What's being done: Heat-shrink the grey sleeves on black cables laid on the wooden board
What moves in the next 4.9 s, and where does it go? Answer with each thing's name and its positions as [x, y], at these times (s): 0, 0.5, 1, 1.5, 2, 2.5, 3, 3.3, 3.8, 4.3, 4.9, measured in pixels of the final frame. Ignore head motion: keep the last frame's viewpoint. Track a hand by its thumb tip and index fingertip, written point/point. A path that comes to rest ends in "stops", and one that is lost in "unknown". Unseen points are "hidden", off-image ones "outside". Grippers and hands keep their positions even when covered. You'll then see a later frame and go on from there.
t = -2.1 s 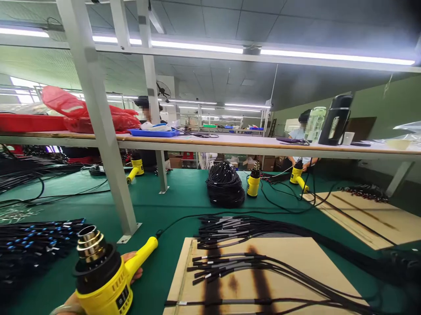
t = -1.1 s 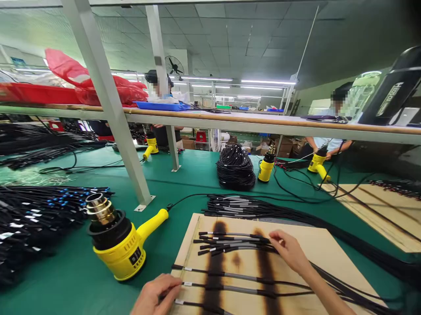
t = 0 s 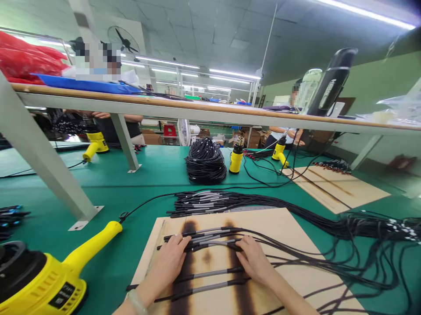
black cable with grey sleeve: [212, 245] [213, 259] [207, 270] [201, 276] [201, 275] [206, 274] [210, 273] stops
black cable with grey sleeve: hidden hidden hidden hidden hidden hidden hidden [212, 253] [213, 255] [210, 259] [208, 261]
left hand: [181, 251]/[191, 241] [178, 257]/[184, 257] [161, 275]/[163, 281] [141, 286]/[150, 293] [136, 289]/[155, 286] [138, 291]/[154, 292] [140, 288]/[154, 289] [148, 272]/[161, 273] [182, 262]/[189, 264] [156, 265]/[162, 273] [145, 268]/[155, 265]
right hand: [243, 253]/[235, 251] [242, 261]/[240, 263] [237, 269]/[234, 271] [229, 272]/[227, 275] [228, 273]/[226, 276] [231, 271]/[230, 275] [240, 272]/[240, 277] [240, 260]/[237, 256] [247, 256]/[241, 257] [234, 260]/[231, 263] [227, 260]/[223, 266]

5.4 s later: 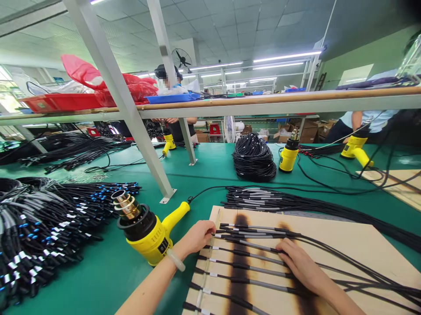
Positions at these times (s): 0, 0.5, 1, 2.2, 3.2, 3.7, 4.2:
left hand: [207, 236]/[214, 237] [212, 238]/[218, 244] [211, 236]/[219, 238] [225, 221]/[228, 226] [211, 225]/[218, 230] [214, 229]/[219, 233] [209, 228]/[221, 229]
right hand: [281, 253]/[277, 257] [286, 253]/[281, 256] [297, 256]/[283, 250] [284, 237]/[280, 237] [286, 243]/[285, 245] stops

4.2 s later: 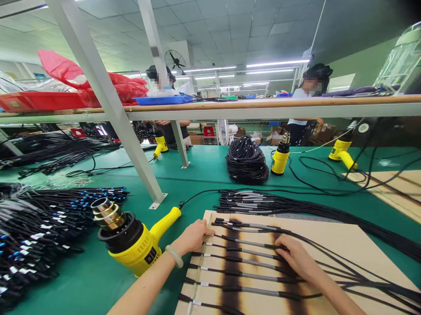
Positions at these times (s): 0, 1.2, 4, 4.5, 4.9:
left hand: [201, 235]/[214, 236] [215, 228]/[220, 231] unknown
right hand: [280, 249]/[278, 250] [281, 238]/[275, 234] [276, 239]/[275, 242] [283, 242]/[282, 244] [280, 234]/[274, 234]

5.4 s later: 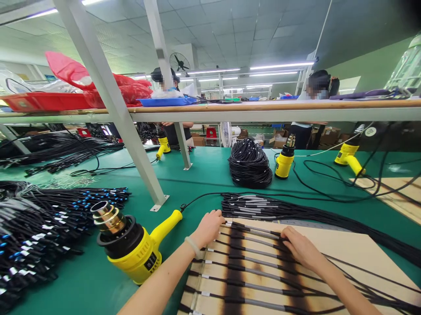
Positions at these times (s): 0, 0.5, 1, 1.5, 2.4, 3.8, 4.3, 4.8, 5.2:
black cable with grey sleeve: [258, 234] [256, 231] [256, 229] [256, 229] [260, 224] stops
black cable with grey sleeve: [259, 230] [256, 228] [256, 227] [255, 227] [255, 221] [256, 203] [259, 202] [255, 199] hidden
left hand: [218, 225]/[222, 228] [211, 223]/[216, 229] [208, 223]/[214, 223] [208, 224]/[217, 223] [211, 218]/[220, 217] [225, 202]/[228, 204] unknown
right hand: [288, 241]/[284, 242] [277, 239]/[274, 241] [274, 238]/[271, 240] [273, 237]/[270, 238] [279, 229]/[273, 231] [310, 213]/[306, 212] [331, 209]/[320, 204] [316, 203]/[314, 191] [314, 230]/[309, 223]

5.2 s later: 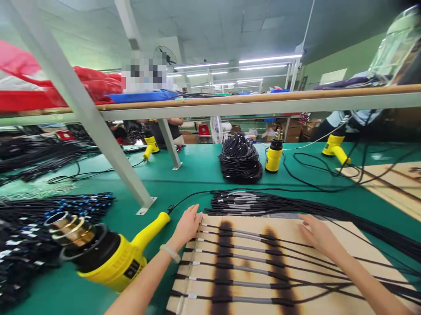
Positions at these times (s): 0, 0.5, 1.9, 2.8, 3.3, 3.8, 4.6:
black cable with grey sleeve: [248, 234] [243, 237] [237, 235] [237, 237] [236, 237] [244, 240] [244, 240]
left hand: [201, 214]/[199, 206] [187, 228]/[190, 220] [191, 233]/[192, 222] stops
right hand: [301, 224]/[296, 217] [257, 225]/[254, 227] [231, 231]/[232, 235] [227, 235]/[227, 234] [217, 229]/[216, 228] [232, 232]/[232, 237] [233, 238]/[231, 240]

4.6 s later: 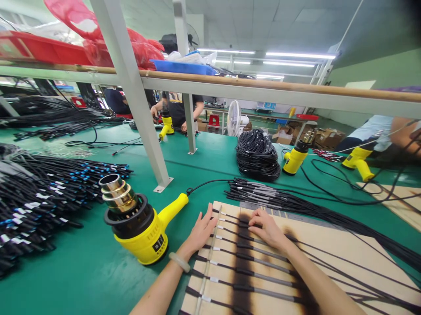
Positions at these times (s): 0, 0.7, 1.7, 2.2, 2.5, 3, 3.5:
left hand: [217, 218]/[213, 205] [212, 225]/[208, 210] [210, 225]/[207, 209] unknown
right hand: [251, 227]/[250, 229] [251, 244]/[250, 242] [250, 250]/[247, 247] [247, 258]/[245, 261] [247, 260]/[245, 263] [248, 279]/[248, 282] [247, 291]/[248, 297]

